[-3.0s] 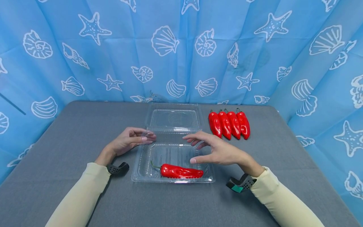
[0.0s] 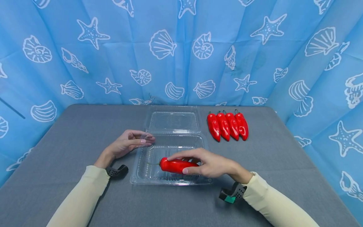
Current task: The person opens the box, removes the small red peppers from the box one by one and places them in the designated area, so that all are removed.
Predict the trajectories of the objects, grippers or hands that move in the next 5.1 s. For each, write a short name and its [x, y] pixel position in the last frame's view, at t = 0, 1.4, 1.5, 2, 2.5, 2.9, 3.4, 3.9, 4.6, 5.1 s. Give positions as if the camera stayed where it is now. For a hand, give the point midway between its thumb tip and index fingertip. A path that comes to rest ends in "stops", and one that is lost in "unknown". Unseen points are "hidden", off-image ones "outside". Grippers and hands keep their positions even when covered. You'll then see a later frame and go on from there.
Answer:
small red pepper: [179, 166] [208, 129] [209, 129] [214, 125] [220, 120] [225, 117] [232, 115] [239, 114] [247, 116] [253, 119]
right hand: [180, 167] [210, 128] [211, 128] [216, 123] [222, 119] [227, 116] [234, 112] [241, 109] [249, 110] [255, 112]

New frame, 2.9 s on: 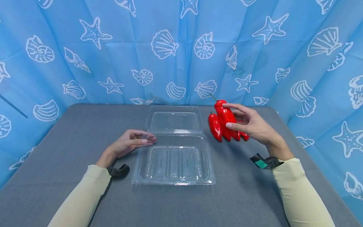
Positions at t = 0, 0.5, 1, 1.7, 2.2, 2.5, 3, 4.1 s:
small red pepper: [226, 117] [234, 115] [241, 114] [248, 116] [254, 119] [255, 123] [254, 126] [253, 127]
right hand: [229, 116] [235, 112] [243, 109] [251, 110] [257, 112] [257, 117] [257, 119] [257, 120]

